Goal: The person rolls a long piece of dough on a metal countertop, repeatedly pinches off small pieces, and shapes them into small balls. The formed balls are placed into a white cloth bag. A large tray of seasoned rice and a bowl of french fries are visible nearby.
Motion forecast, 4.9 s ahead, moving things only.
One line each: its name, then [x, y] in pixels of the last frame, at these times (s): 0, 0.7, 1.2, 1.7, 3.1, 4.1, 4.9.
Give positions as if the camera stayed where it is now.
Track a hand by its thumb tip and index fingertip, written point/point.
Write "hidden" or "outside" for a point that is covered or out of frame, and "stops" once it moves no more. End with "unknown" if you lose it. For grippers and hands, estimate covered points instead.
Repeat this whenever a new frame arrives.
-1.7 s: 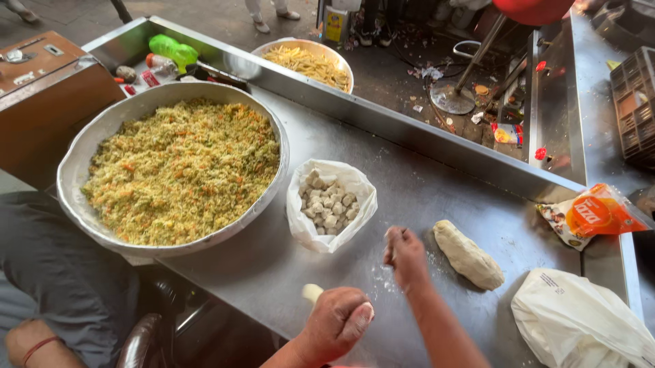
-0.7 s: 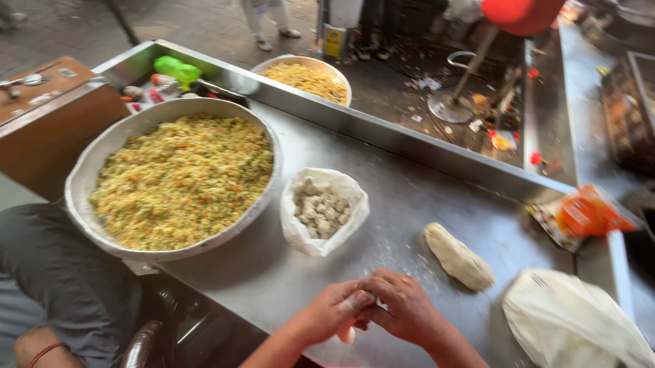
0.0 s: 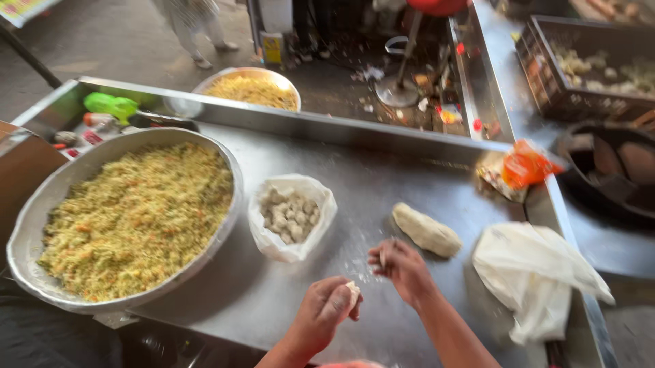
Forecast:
short strip of dough: [350, 295] [326, 306] [350, 293] [329, 288] [293, 291] [324, 290] [310, 275]
left hand: [346, 284]/[357, 292] [336, 286]/[346, 305] [351, 294]/[346, 302] [318, 265]/[334, 255] [292, 280]/[297, 298] [320, 279]/[328, 301] [296, 257]/[318, 247]
right hand: [387, 249]/[380, 250] [321, 309]/[320, 284] [382, 255]/[378, 258] [327, 308]/[328, 274] [325, 192]/[321, 197] [314, 293]/[315, 276] [328, 289]/[323, 264]

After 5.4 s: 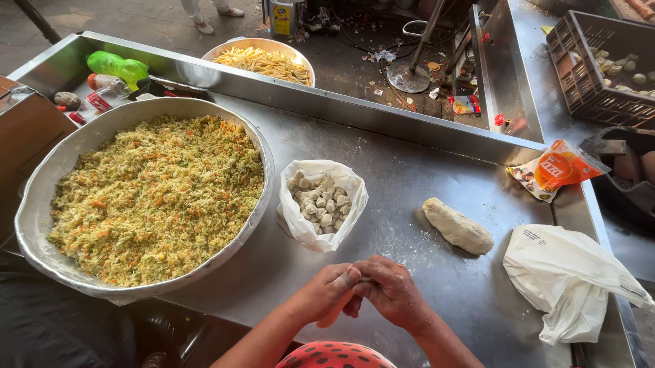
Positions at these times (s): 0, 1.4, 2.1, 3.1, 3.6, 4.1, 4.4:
short strip of dough: [362, 282] [354, 285] [351, 292] [360, 291] [364, 290] [354, 305] [355, 275]
left hand: [356, 269]/[364, 289] [354, 277]/[358, 294] [348, 277]/[348, 294] [324, 271]/[334, 256] [358, 281]/[364, 304] [356, 294]/[355, 301] [347, 257]/[358, 240]
right hand: [354, 288]/[351, 270] [347, 300]/[342, 272] [374, 238]/[371, 238] [341, 304]/[333, 270] [359, 296]/[359, 279] [403, 264]/[397, 263] [357, 296]/[357, 270]

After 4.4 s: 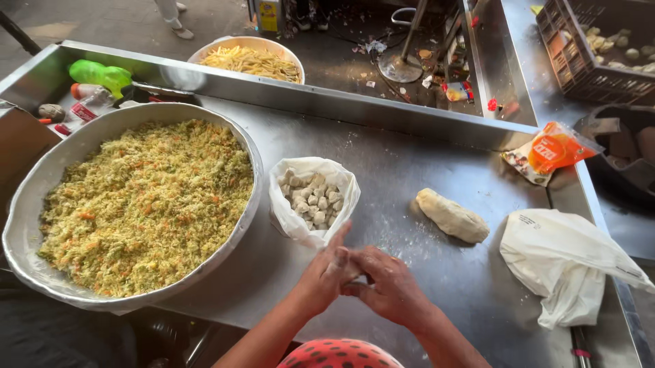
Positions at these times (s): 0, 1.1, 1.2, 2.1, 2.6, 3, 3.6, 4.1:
short strip of dough: [351, 269] [341, 267] [344, 272] [358, 301] [314, 292] [326, 277] [365, 282] [346, 279]
left hand: [342, 251]/[353, 233] [332, 249]/[343, 239] [335, 254]/[342, 241] [356, 291]/[352, 302] [313, 283]/[318, 298] [319, 267]/[322, 250] [354, 273]/[362, 295] [349, 280]/[354, 281]
right hand: [353, 289]/[352, 263] [357, 280]/[355, 257] [344, 292]/[343, 261] [382, 225]/[374, 233] [324, 173]/[308, 182] [333, 293]/[329, 261] [358, 285]/[359, 277] [387, 259]/[376, 252]

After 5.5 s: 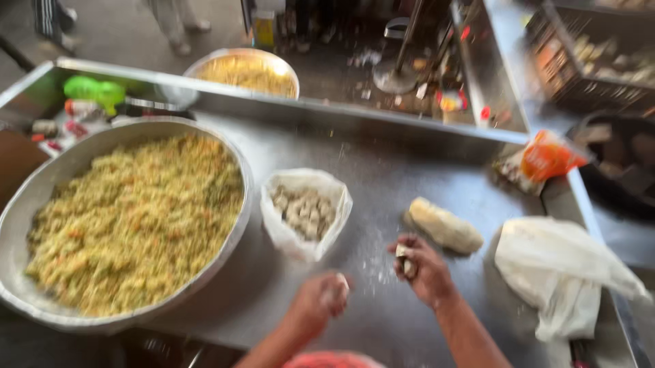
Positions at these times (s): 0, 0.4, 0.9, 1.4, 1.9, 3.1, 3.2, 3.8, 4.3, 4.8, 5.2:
short strip of dough: [341, 286] [345, 281] [355, 277] [338, 294] [321, 300] [344, 290] [347, 287] [336, 285] [325, 288] [324, 303] hidden
left hand: [339, 281]/[347, 282] [337, 264]/[346, 256] [345, 272]/[352, 290] [333, 289]/[333, 304] [319, 294]/[322, 310] [338, 277]/[346, 301] [338, 276]/[345, 299] [337, 287]/[335, 305] [326, 286]/[330, 274] [332, 306]/[336, 299] [342, 313]/[342, 280]
right hand: [404, 249]/[397, 239] [340, 298]/[342, 269] [350, 279]/[347, 272] [356, 227]/[347, 237] [337, 179]/[322, 189] [334, 300]/[334, 278] [337, 293]/[339, 279] [342, 275]/[345, 276] [371, 270]/[362, 264] [360, 297]/[351, 294] [348, 300]/[339, 302]

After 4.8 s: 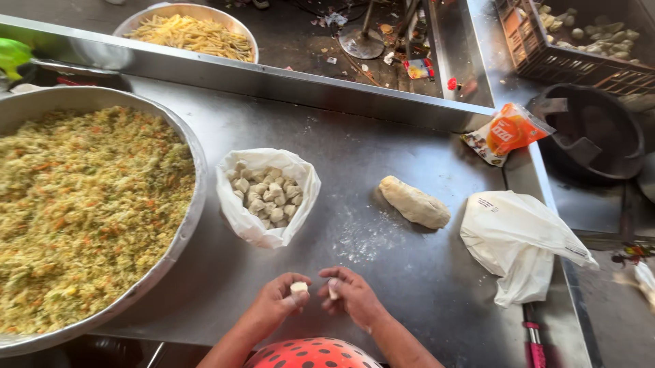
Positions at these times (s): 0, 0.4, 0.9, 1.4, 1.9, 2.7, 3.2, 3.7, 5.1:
white bag of dough balls: [267, 195] [267, 195] [264, 194] [265, 196] [307, 213] [298, 223] [305, 213] [295, 214] [287, 220]
white plastic flour bag with black print: [518, 241] [518, 241] [518, 241] [518, 241] [518, 241] [510, 233] [525, 237] [501, 233] [501, 233]
left hand: [307, 291]/[311, 283] [318, 299]/[318, 264] [261, 219]/[236, 200] [236, 243]/[239, 217] [253, 236]/[255, 205] [256, 248]/[247, 224] [267, 225]/[260, 199] [264, 232]/[262, 204] [272, 238]/[264, 208]
right hand: [336, 280]/[326, 277] [324, 285]/[314, 286] [297, 201]/[290, 192] [289, 162]/[302, 150] [366, 200]/[365, 196] [510, 223]/[518, 219] [521, 242]/[528, 238] [369, 226]/[364, 218] [315, 197]/[313, 188]

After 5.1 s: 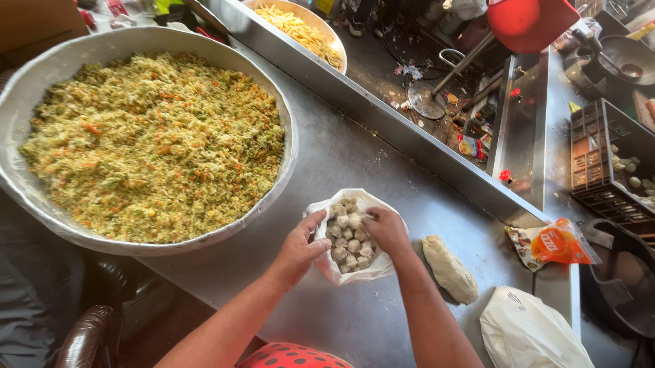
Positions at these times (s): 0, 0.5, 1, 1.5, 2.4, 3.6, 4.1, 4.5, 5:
white bag of dough balls: [353, 236] [357, 238] [351, 234] [355, 236] [343, 247] [373, 246] [355, 240] [384, 253] [348, 240]
left hand: [327, 245]/[326, 214] [318, 237]/[319, 208] [312, 246]/[319, 217] [314, 239]/[307, 213] [302, 226]/[301, 219] [361, 228]/[366, 219] [321, 217]/[325, 213] [375, 238]/[381, 227] [315, 223]/[320, 220]
right hand: [365, 224]/[365, 216] [330, 221]/[330, 209] [338, 273]/[335, 254] [371, 252]/[373, 238] [385, 237]/[386, 233] [412, 247]/[409, 241] [403, 237]/[398, 226] [420, 256]/[418, 251] [397, 230]/[394, 218]

